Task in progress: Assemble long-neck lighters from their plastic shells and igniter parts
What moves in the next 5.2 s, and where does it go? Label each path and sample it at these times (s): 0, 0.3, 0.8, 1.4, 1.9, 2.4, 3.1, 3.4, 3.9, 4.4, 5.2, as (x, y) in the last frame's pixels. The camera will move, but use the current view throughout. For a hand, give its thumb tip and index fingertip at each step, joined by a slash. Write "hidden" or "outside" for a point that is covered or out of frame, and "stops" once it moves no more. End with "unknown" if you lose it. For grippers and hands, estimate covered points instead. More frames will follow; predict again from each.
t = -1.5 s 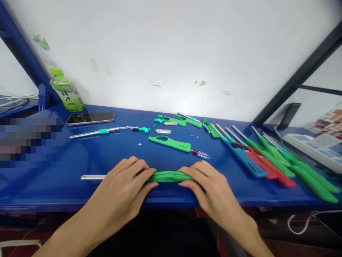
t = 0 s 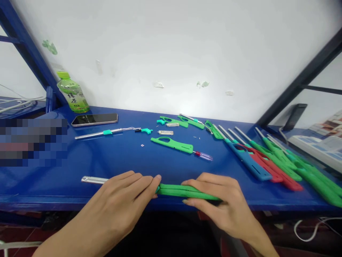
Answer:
green long-neck lighter: (162, 189) (163, 190) (163, 189) (158, 195) (155, 196) (155, 191) (160, 184) (163, 181) (161, 178) (154, 175) (146, 172)
left hand: (136, 192)/(162, 181) (144, 190)/(165, 181) (145, 187)/(168, 178) (135, 194)/(137, 203) (145, 200)/(139, 205) (145, 191)/(139, 202) (165, 191)/(174, 187) (161, 184)/(168, 179) (164, 188)/(169, 166) (157, 184)/(169, 168) (153, 178)/(167, 166)
right hand: (185, 201)/(182, 191) (186, 200)/(182, 191) (188, 200)/(183, 187) (193, 206)/(185, 192) (175, 203)/(178, 200) (185, 202)/(182, 185) (175, 196)/(170, 180) (190, 194)/(182, 178) (190, 185)/(183, 171) (201, 165)/(193, 160) (202, 138)/(205, 136)

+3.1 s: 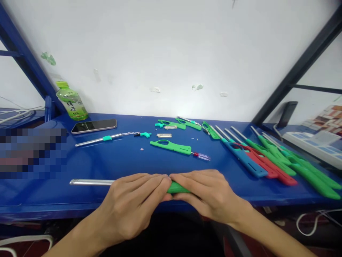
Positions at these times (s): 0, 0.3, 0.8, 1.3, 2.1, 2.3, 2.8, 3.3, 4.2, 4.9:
green long-neck lighter: (160, 186) (163, 183) (161, 180) (155, 178) (146, 175) (144, 176) (145, 176) (146, 173) (146, 174) (143, 179)
tiny screw: (197, 139) (197, 139) (197, 139) hidden hidden hidden (196, 140) (190, 165) (186, 156) (181, 171)
left hand: (165, 192)/(174, 187) (161, 186)/(167, 180) (164, 190)/(168, 168) (157, 187)/(169, 170) (154, 181)/(166, 168) (158, 184)/(166, 167) (159, 183)/(167, 167) (146, 177)/(171, 168) (135, 182)/(165, 169) (170, 184)/(172, 176)
right hand: (175, 196)/(170, 181) (189, 194)/(181, 179) (189, 185)/(182, 173) (199, 166)/(191, 161) (199, 139)/(203, 137) (199, 143)/(200, 137) (195, 140)/(196, 138) (192, 164)/(200, 169) (187, 156)/(198, 160) (178, 169)/(189, 178)

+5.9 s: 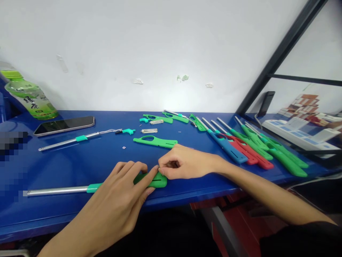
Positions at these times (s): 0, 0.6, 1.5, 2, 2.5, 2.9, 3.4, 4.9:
small red and purple screwdriver: hidden hidden (199, 138) (175, 152) (174, 151) (173, 151) (164, 157) (162, 161)
right hand: (164, 173)/(176, 175) (169, 146)/(188, 151) (206, 127)/(203, 130) (176, 144)/(169, 142) (174, 142)/(167, 139) (171, 144)/(162, 136) (159, 152)/(147, 139) (152, 155)/(142, 149)

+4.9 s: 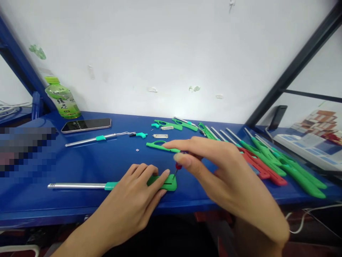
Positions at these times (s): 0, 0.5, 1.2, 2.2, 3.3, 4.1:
small red and purple screwdriver: (178, 165) (181, 158) (172, 173) (186, 156) (183, 160) (209, 136)
left hand: (161, 189)/(170, 172) (161, 188)/(171, 172) (162, 191)/(170, 175) (158, 189)/(171, 173) (159, 189)/(170, 173) (153, 186)/(167, 175)
right hand: (174, 158)/(164, 153) (178, 148)/(170, 140) (175, 168)/(153, 164) (181, 145)/(184, 150) (185, 156)/(167, 142) (208, 131)/(212, 132)

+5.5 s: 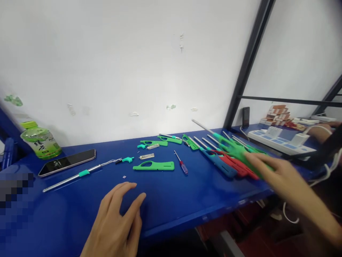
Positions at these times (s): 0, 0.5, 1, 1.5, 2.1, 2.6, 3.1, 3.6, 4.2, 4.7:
green long-neck lighter: (234, 148) (245, 152) (241, 155) stops
green lighter half shell: (155, 166) (155, 166) (155, 166) (150, 166) (152, 170) (149, 185) (148, 191) (146, 191) (149, 195) (150, 194)
metal neck tube with teal collar and igniter wires: (84, 173) (84, 173) (84, 173) (84, 173) (84, 173) (80, 175) (83, 170) (85, 193) (107, 207) (104, 208)
left hand: (131, 210)/(146, 197) (138, 210)/(147, 199) (138, 210)/(147, 199) (134, 212)/(147, 200) (137, 211)/(149, 202) (101, 167)/(106, 159) (101, 163)/(101, 165) (102, 183)/(108, 184) (125, 194)/(134, 188) (122, 199)/(131, 194)
right hand: (244, 156)/(240, 162) (251, 157)/(251, 161) (239, 145)/(239, 148) (156, 168)/(155, 167) (154, 166)/(152, 172) (151, 179)/(146, 183) (148, 190)/(148, 186) (142, 191)/(143, 183) (143, 193)/(146, 192) (143, 188)/(144, 188)

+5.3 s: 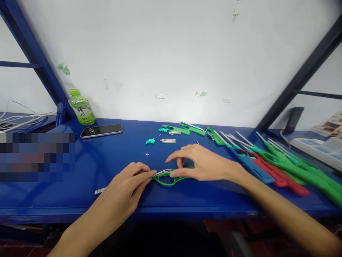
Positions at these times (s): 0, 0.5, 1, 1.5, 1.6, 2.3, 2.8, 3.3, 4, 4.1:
clear lighter gas tank: (168, 141) (168, 141) (168, 141) (168, 141) (168, 141) (170, 143) (177, 134) (181, 145) (178, 150) (178, 150)
tiny white plastic part: (147, 154) (147, 154) (147, 154) (147, 154) (147, 154) (146, 153) (151, 151) (159, 146) stops
left hand: (150, 176)/(159, 174) (150, 177)/(160, 175) (149, 176)/(160, 175) (148, 176)/(155, 171) (148, 177)/(155, 170) (144, 154)/(147, 157) (146, 152)/(146, 157) (161, 142)/(160, 148) (164, 141)/(160, 133) (164, 141)/(158, 132)
right hand: (171, 178)/(168, 167) (180, 186)/(180, 172) (178, 192)/(182, 176) (189, 143)/(188, 143) (188, 143)/(187, 141) (170, 145)/(165, 143) (177, 137)/(173, 136) (176, 151)/(172, 145) (173, 156)/(166, 149) (173, 155)/(166, 150)

